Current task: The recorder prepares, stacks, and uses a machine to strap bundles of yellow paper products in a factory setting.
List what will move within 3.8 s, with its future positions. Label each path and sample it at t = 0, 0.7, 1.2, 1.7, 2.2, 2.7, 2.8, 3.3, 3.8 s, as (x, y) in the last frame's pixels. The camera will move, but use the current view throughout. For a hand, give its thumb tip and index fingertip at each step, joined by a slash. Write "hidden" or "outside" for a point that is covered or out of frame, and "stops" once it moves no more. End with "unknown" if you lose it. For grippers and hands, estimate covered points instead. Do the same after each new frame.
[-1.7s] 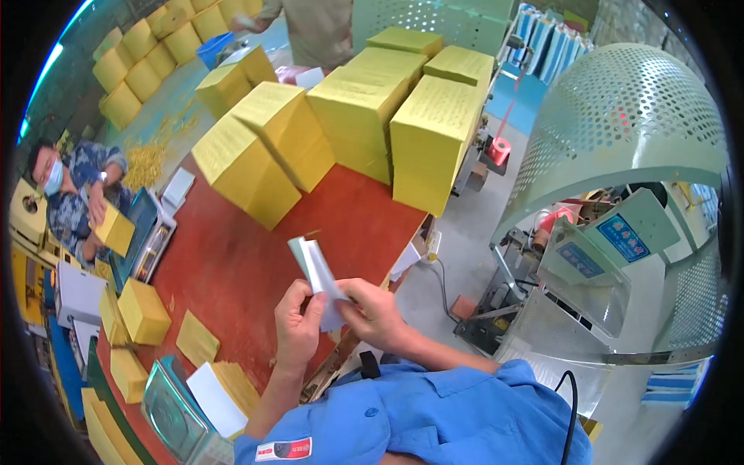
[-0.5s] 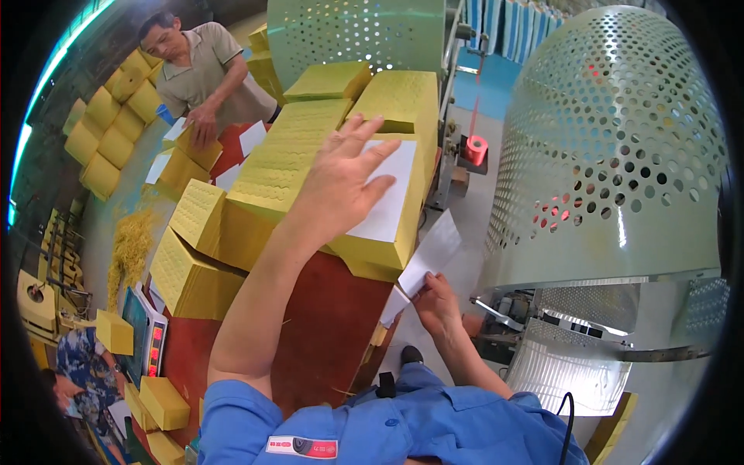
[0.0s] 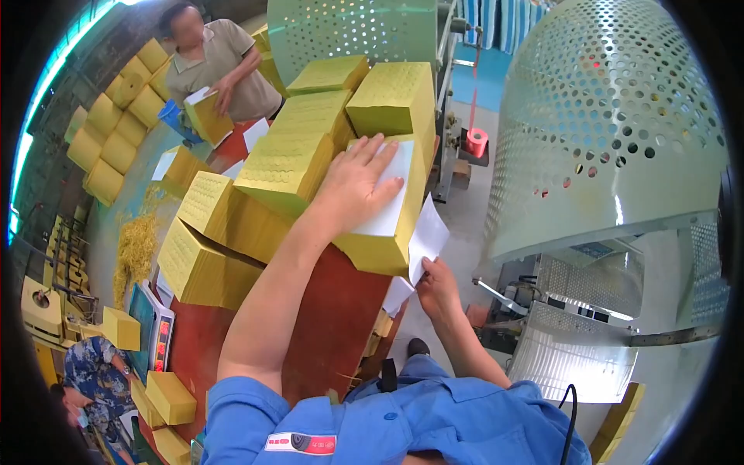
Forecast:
yellow paper bundle: (381, 219) (325, 300) (328, 295) (313, 345) (301, 365) (306, 363) (306, 364) (305, 365) (300, 369)
white paper sheet: (427, 238) (398, 273) (395, 267) (371, 315) (362, 335) (356, 332) (358, 334) (367, 319) (353, 342)
left hand: (395, 182)/(390, 145) (265, 330)/(276, 308) (266, 290)/(278, 285) (254, 357)/(265, 340) (243, 388)/(255, 373) stops
right hand: (425, 260)/(418, 251) (409, 298)/(396, 281) (407, 290)/(396, 276) (382, 336)/(372, 320) (372, 354)/(366, 317) (370, 350)/(350, 333) (375, 348)/(357, 328) (385, 340)/(375, 313) (371, 358)/(355, 334)

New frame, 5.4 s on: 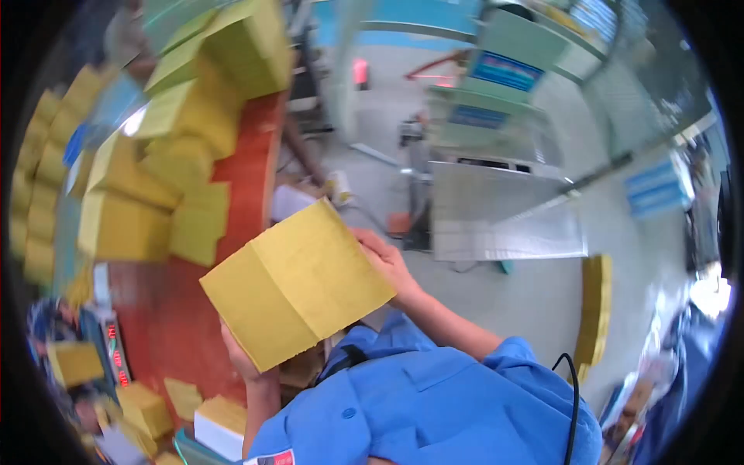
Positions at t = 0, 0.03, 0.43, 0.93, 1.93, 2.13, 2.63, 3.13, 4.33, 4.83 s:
yellow paper bundle: (296, 282) (317, 278) (511, 232) (535, 217) (542, 177) (544, 176) (540, 177) (543, 175) (535, 206) (524, 220)
left hand: (230, 310)/(244, 286) (243, 307)/(259, 282) (457, 229)/(465, 219) (498, 205)/(498, 199) (520, 158)/(515, 155) (517, 160)/(513, 156) (520, 162)/(521, 165) (527, 159)/(522, 160) (507, 197)/(504, 199) (502, 189)/(502, 197)
right hand: (360, 245)/(350, 232) (379, 246)/(367, 233) (556, 227)/(548, 216) (573, 214)/(563, 207) (578, 180)/(565, 172) (583, 178)/(568, 168) (576, 181)/(563, 174) (577, 179)/(564, 174) (563, 209)/(564, 203) (561, 225)/(552, 219)

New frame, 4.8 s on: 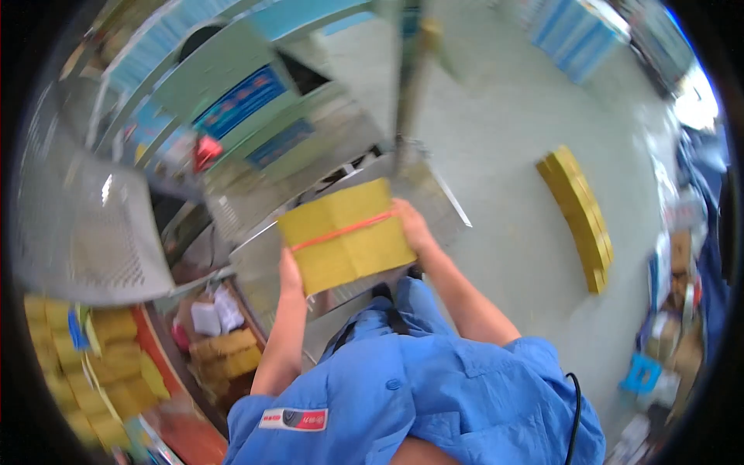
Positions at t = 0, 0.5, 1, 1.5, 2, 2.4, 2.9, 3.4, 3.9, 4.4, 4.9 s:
yellow paper bundle: (345, 236) (482, 275) (595, 311) (629, 303) (628, 293) (604, 277) (599, 275) (606, 268) (606, 268) hidden hidden
left hand: (284, 239)/(305, 233) (451, 237)/(460, 234) (604, 272)/(597, 278) (639, 270)/(633, 279) (633, 278)/(626, 276) (606, 267)/(600, 264) (600, 267)/(600, 257) (622, 266)/(616, 264) (647, 277)/(645, 274) (594, 382)/(594, 374) (493, 447)/(491, 439)
right hand: (395, 206)/(388, 202) (525, 283)/(517, 270) (607, 336)/(605, 325) (629, 327)/(625, 318) (629, 310)/(624, 304) (610, 291)/(606, 287) (604, 286)/(599, 283) (631, 281)/(625, 277) (662, 262)/(657, 259) (628, 322)/(620, 328) (505, 415)/(497, 422)

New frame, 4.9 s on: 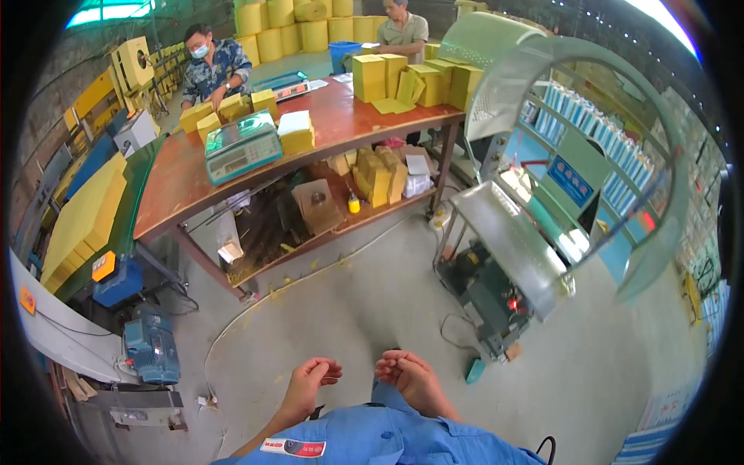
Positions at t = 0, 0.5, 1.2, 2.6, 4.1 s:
thick sheaf of yellow paper: (410, 88) (410, 88) (410, 88) (354, 106) (350, 117)
left hand: (323, 363)/(333, 363) (340, 209)/(347, 211) (388, 104)/(387, 104) (338, 118)/(333, 116) (343, 129)/(342, 126)
right hand: (400, 362)/(385, 356) (399, 191)/(387, 191) (423, 112)/(432, 111) (367, 105)/(363, 105) (361, 127)/(363, 120)

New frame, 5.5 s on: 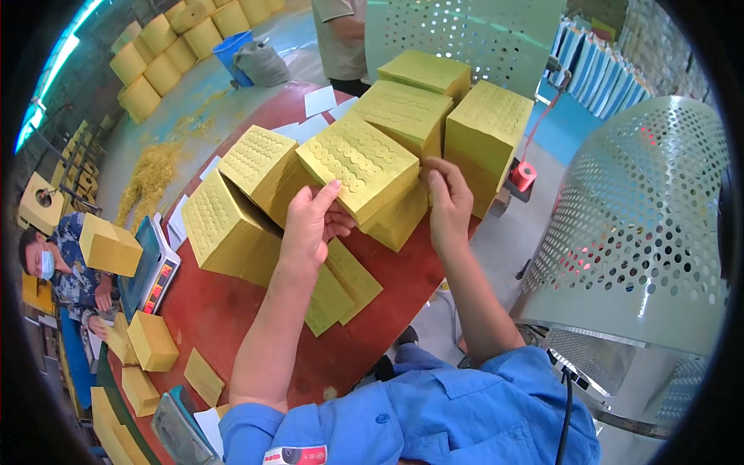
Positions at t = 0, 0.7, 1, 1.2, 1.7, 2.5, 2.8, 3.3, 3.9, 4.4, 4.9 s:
thin bunch of yellow sheets: (339, 288) (339, 288) (339, 288) (331, 290) (382, 334) (310, 343) (306, 351) (305, 352) (307, 342) (305, 347) (303, 334)
left hand: (337, 182)/(335, 193) (342, 182)/(339, 194) (284, 284)/(276, 282) (308, 302)/(297, 295) (365, 349)/(357, 331) (286, 361)/(281, 344) (280, 374)/(274, 358) (275, 376)/(279, 366) (293, 365)/(279, 343) (302, 359)/(302, 350) (297, 355)/(295, 341)
right hand: (431, 174)/(427, 162) (434, 173)/(435, 159) (377, 266)/(374, 246) (368, 283)/(363, 262) (415, 345)/(413, 339) (345, 339)/(330, 329) (343, 339)/(327, 330) (337, 337)/(326, 331) (338, 339)/(327, 330) (336, 340)/(326, 332) (342, 340)/(336, 330)

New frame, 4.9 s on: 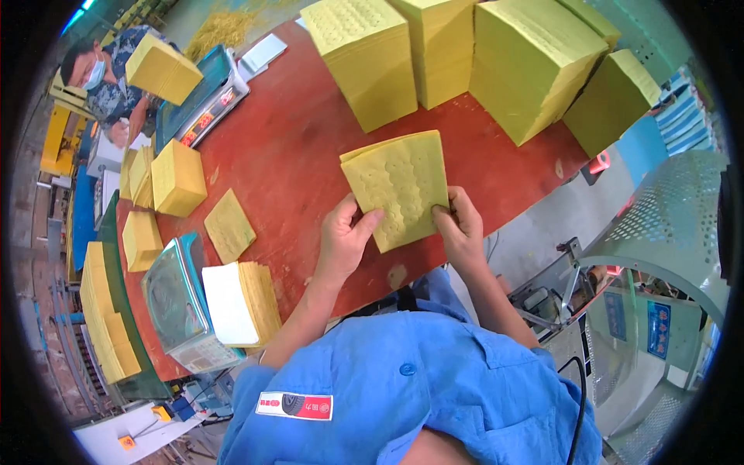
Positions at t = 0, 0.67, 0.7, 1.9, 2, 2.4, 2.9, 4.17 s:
thin bunch of yellow sheets: (398, 189) (534, 13) (533, 7) (520, 47) (523, 51) (507, 129) (451, 181) (451, 181)
tall embossed yellow paper stack: (527, 76) (527, 76) (527, 76) (518, 81) (519, 83) (497, 149) (437, 196) (437, 196)
left hand: (381, 213)/(381, 196) (492, 2)/outside outside (519, 22)/(502, 14) (522, 25)/(504, 16) (520, 83)/(519, 61) (423, 136)/(428, 88) (396, 111)/(405, 101)
right hand: (437, 211)/(433, 199) (585, 42)/(584, 36) (581, 33)/(580, 27) (541, 134)/(549, 121) (541, 136)/(550, 122) (528, 208)/(530, 193) (529, 250)/(531, 215) (539, 206)/(527, 161)

